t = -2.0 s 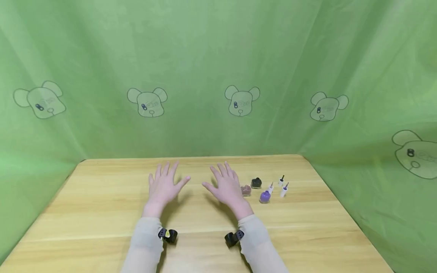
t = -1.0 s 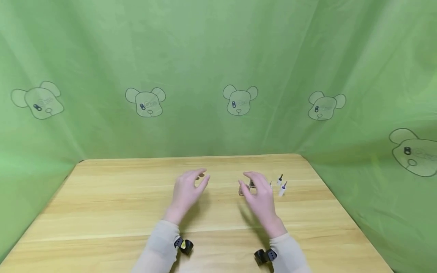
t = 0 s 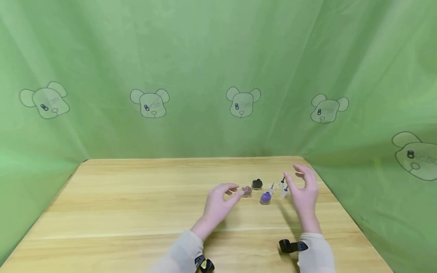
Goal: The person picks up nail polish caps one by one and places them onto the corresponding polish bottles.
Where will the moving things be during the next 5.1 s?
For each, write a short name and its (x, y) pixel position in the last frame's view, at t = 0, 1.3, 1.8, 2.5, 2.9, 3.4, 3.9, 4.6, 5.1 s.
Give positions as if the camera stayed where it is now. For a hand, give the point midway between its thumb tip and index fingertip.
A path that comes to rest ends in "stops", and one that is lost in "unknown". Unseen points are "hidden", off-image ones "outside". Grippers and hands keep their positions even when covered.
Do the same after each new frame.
purple nail polish bottle: (266, 198) (266, 198) (266, 198) (267, 197) (267, 198) (268, 199) (260, 198) (241, 196) (226, 192)
white cap with purple brush: (285, 192) (285, 191) (285, 191) (285, 192) (285, 192) (286, 193) (292, 195) (281, 193) (270, 194)
left hand: (252, 189) (276, 194) (277, 197) (277, 197) (278, 199) (278, 199) (271, 198) (253, 196) (237, 192)
right hand: (299, 169) (294, 187) (293, 189) (292, 191) (292, 191) (293, 192) (298, 196) (289, 193) (278, 194)

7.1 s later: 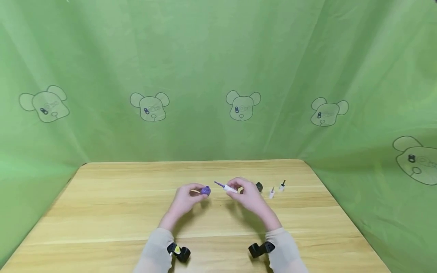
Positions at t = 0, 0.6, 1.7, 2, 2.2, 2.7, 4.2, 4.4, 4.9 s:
purple nail polish bottle: (206, 191) (207, 194) (213, 197) (214, 199) stops
left hand: (218, 192) (220, 194) (225, 198) (226, 199) (228, 199) (230, 201) (230, 199) stops
right hand: (237, 189) (238, 189) (236, 193) (235, 194) (233, 194) (233, 195) (230, 187) (231, 188) (231, 179)

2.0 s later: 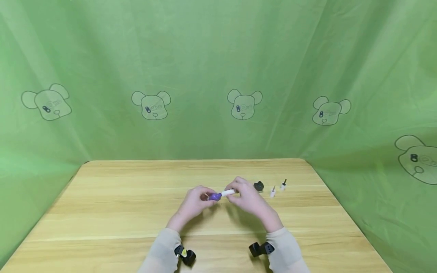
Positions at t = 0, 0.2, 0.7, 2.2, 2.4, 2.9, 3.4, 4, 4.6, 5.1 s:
white cap with purple brush: (227, 193) (227, 193) (225, 194) (222, 189) (223, 188) (221, 186) (221, 187) (221, 187) (224, 190) (222, 186)
right hand: (236, 193) (235, 193) (234, 194) (231, 186) (232, 187) (232, 178) (230, 181) (230, 184) (233, 188) (232, 179)

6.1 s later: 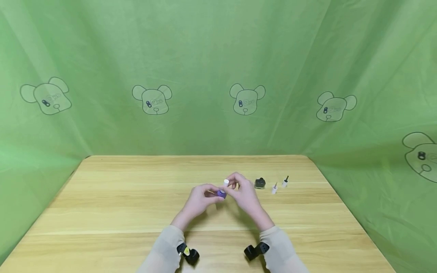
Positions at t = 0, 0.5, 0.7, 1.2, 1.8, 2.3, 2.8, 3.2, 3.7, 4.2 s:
right hand: (233, 184) (233, 179) (234, 175) (232, 180) (235, 185) (236, 185) (234, 178) (234, 181) (237, 184) (235, 178)

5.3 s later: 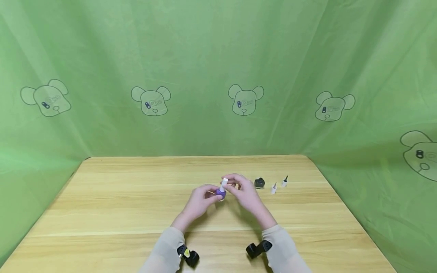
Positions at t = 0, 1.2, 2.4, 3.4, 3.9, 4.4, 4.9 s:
purple nail polish bottle: (221, 194) (219, 191) (189, 178) (179, 174) (178, 169) (175, 167) (171, 168)
white cap with purple brush: (224, 184) (222, 183) (189, 170) (179, 167) (177, 161) (175, 159) (171, 160)
left hand: (233, 192) (231, 190) (201, 176) (191, 174) (190, 168) (187, 166) (182, 167)
right hand: (233, 181) (236, 178) (287, 161) (304, 179) (299, 187) (294, 188) (290, 189)

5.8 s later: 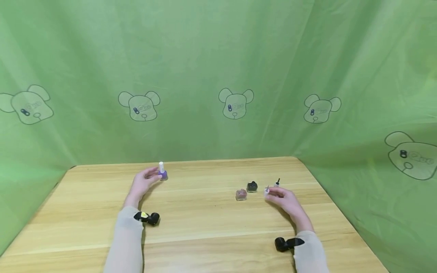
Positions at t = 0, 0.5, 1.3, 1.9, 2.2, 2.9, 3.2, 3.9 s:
white cap with pink brush: (266, 193) (266, 193) (270, 193) (271, 190) (271, 188) (270, 185) (270, 184) (262, 186)
left hand: (172, 171) (166, 170) (182, 171) (216, 176) (232, 182) (247, 190) (251, 192) (249, 194)

